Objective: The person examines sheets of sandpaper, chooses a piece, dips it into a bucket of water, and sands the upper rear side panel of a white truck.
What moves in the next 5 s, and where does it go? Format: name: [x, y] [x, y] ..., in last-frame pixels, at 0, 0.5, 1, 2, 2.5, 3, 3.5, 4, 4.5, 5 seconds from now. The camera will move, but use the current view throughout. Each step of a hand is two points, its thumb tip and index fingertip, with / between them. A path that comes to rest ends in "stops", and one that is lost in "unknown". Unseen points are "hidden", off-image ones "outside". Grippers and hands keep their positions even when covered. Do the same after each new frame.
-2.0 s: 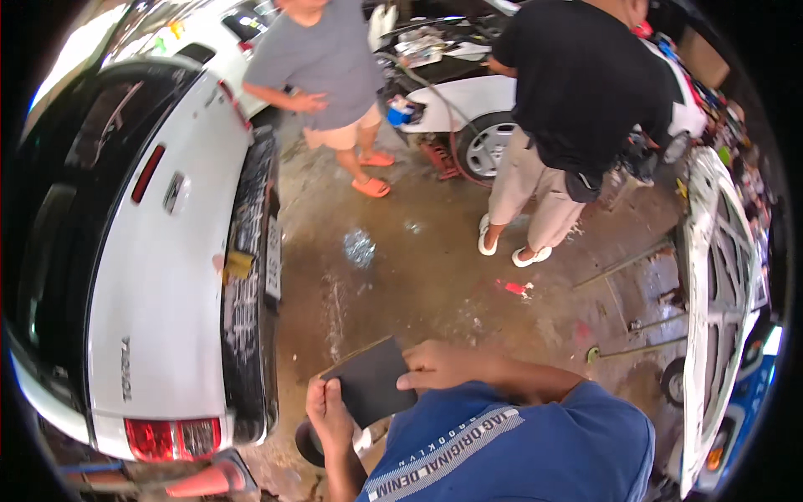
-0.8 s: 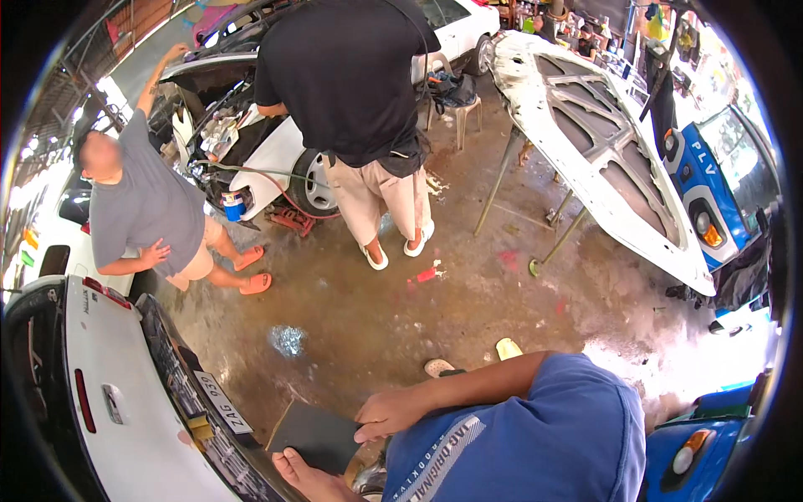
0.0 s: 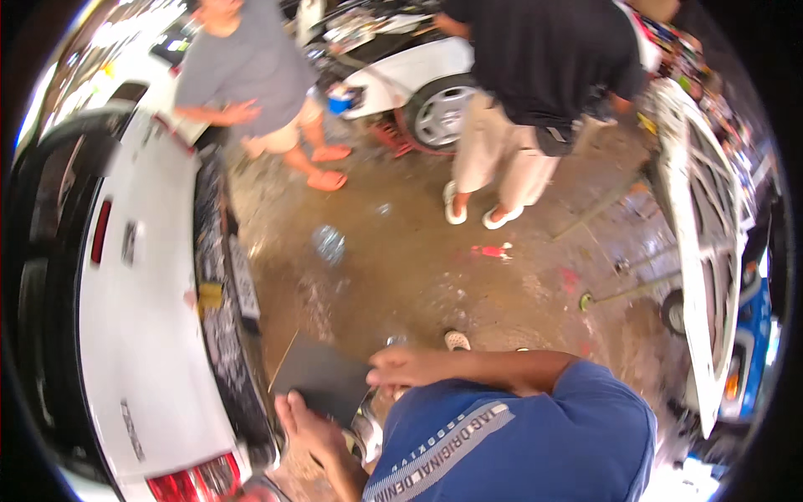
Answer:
yellow-backed black sandpaper sheet: [322, 379] [336, 366] [344, 395] [357, 399] [359, 386] [383, 393] [385, 442] [370, 450] [379, 451] [435, 434]
left hand: [291, 397]/[290, 389] [296, 398]/[303, 382] [325, 403]/[313, 371] [378, 401]/[348, 382] [363, 393]/[345, 380] [372, 389]/[365, 392] [355, 408]/[354, 409] [330, 411]/[337, 410] [360, 443]/[346, 451] [412, 440]/[403, 455]
right hand: [372, 379]/[383, 389] [381, 354]/[389, 372] [382, 384]/[391, 397] [365, 367]/[363, 366] [371, 375]/[371, 373] [378, 376]/[378, 374] [359, 396]/[363, 397] [340, 399]/[347, 401] [366, 423]/[360, 420] [412, 426]/[418, 405]

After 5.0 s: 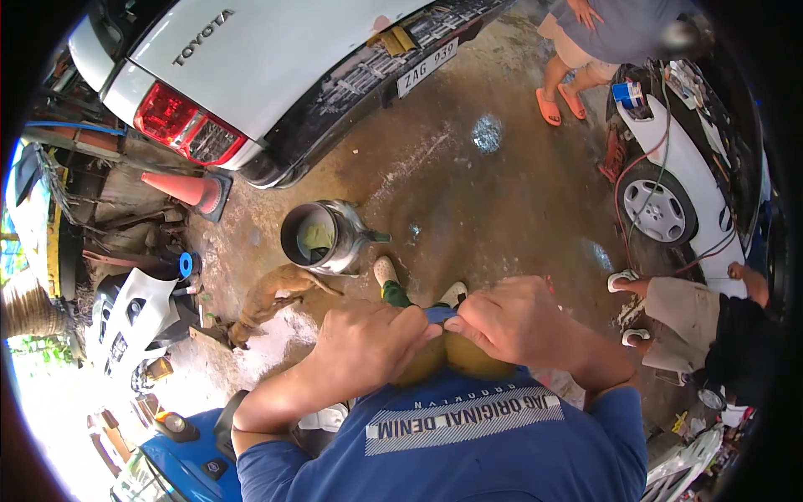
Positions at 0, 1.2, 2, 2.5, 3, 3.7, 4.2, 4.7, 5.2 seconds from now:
yellow-backed black sandpaper sheet: [447, 354] [469, 248] [361, 209] [284, 212] [295, 135] stops
left hand: [429, 335]/[406, 334] [375, 212]/[388, 223] [329, 219]/[339, 228] [257, 227]/[268, 223] [265, 250]/[274, 248] [248, 237]/[256, 236] [277, 247]/[281, 243] [319, 256]/[339, 249] [317, 244]/[327, 231]
right hand: [452, 328]/[483, 323] [554, 205]/[533, 220] [401, 180]/[403, 191] [303, 197]/[308, 193] [310, 123]/[314, 115] [354, 147]/[360, 135] [367, 379]/[369, 381] [307, 381]/[309, 382] [303, 392]/[303, 391]

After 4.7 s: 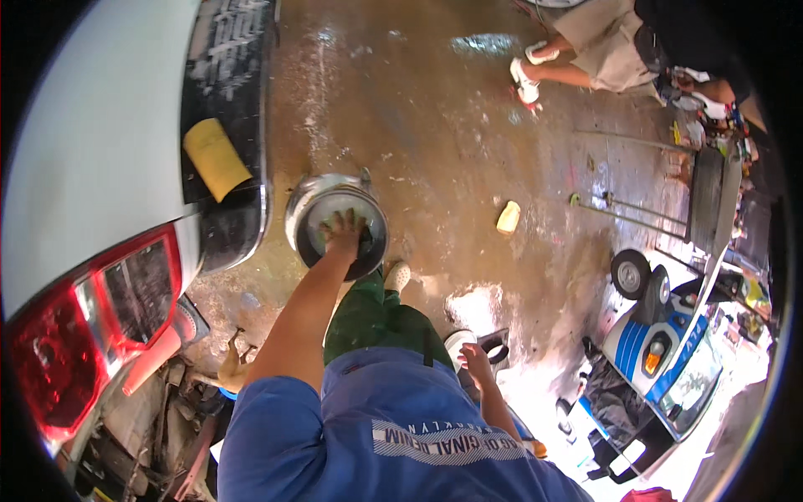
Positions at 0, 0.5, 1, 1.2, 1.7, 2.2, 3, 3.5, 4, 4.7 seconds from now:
wet dark sandpaper piece: [341, 230] [339, 228] [329, 239] [325, 237] [331, 223] [323, 232] [344, 227] stops
curled dark yellow sandpaper: outside outside outside outside outside outside outside outside outside [219, 19]
left hand: [353, 247]/[362, 221] [345, 238]/[336, 218] [329, 238]/[315, 224] [334, 244]/[315, 234] [343, 234]/[330, 228] [333, 249]/[333, 246] [366, 314]/[360, 312] [429, 314]/[426, 314] [429, 306]/[424, 305] [387, 306]/[383, 304]
right hand: [463, 350]/[462, 348] [462, 360]/[459, 359] [468, 316]/[465, 314] [459, 301]/[457, 296] [472, 307]/[473, 303] [452, 206]/[453, 205] [367, 104]/[372, 103] outside outside [278, 19]/[278, 11]

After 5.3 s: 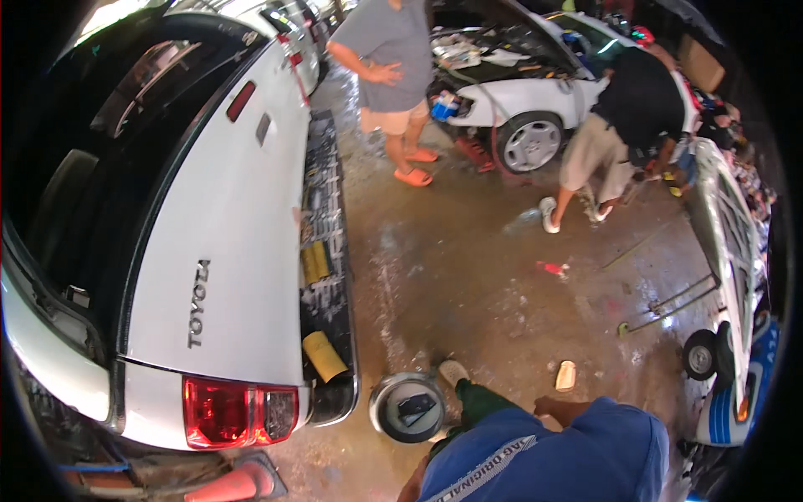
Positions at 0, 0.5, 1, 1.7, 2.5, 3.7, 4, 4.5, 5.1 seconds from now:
left hand: [433, 450]/[435, 449] [419, 458]/[428, 458] [404, 457]/[417, 460] [410, 452]/[426, 460] [417, 463]/[424, 471] [415, 472]/[412, 472] stops
right hand: [533, 415]/[535, 408] [506, 419]/[507, 416] [504, 406]/[505, 402] [475, 401]/[480, 394] [495, 397]/[495, 398] [507, 413]/[510, 411] stops

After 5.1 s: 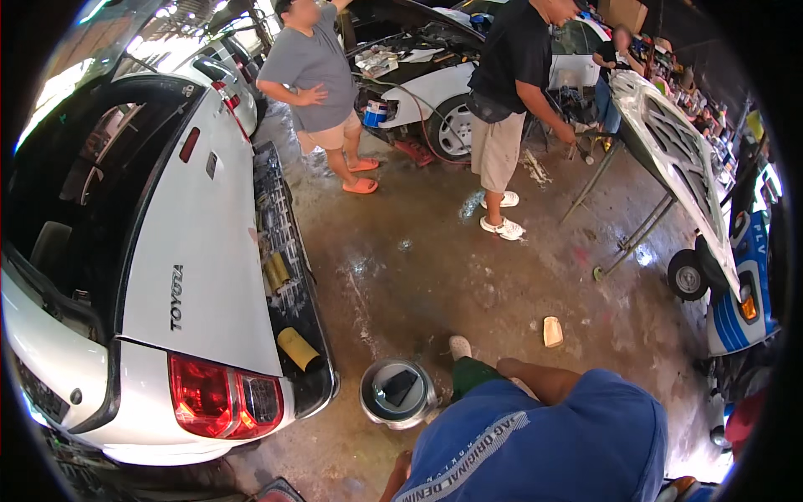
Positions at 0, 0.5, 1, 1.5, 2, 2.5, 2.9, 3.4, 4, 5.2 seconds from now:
left hand: [416, 448]/[417, 449] [427, 434]/[426, 436] [455, 395]/[453, 397] [461, 369]/[457, 371] [453, 337]/[452, 346] [429, 296]/[424, 303] [426, 256]/[423, 262] [406, 222]/[403, 225] [371, 213]/[368, 217] [403, 108]/[403, 111]
right hand: [498, 372]/[502, 372] [510, 365]/[509, 364] [538, 352]/[538, 353] [549, 325]/[547, 325] [555, 351]/[558, 349] [506, 268]/[508, 270] [463, 215]/[465, 222] [475, 75]/[472, 69] [458, 77]/[458, 72] [431, 130]/[433, 138]

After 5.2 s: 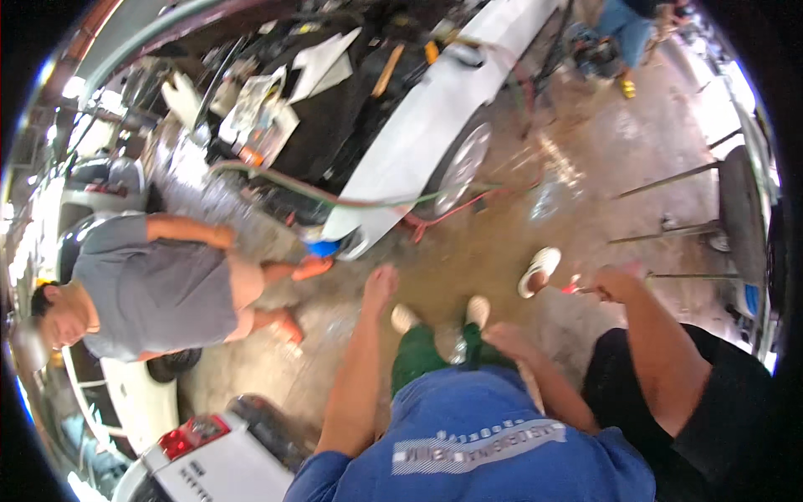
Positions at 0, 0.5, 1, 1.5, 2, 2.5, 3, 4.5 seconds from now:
pale gray-blue sheet: hidden hidden hidden hidden [284, 239] [319, 263] [372, 296] outside
left hand: [387, 268]/[390, 275] [284, 244]/[287, 246] [296, 237]/[293, 236] [293, 233]/[292, 231] [275, 236]/[273, 235] [325, 283]/[326, 277] [368, 281]/[371, 274] [490, 438]/[478, 433]
right hand: [485, 341]/[488, 340] [457, 370]/[476, 367] [444, 368]/[465, 366] [431, 364]/[454, 364] [423, 359]/[446, 362] [427, 343]/[440, 350] [420, 346]/[432, 346] outside

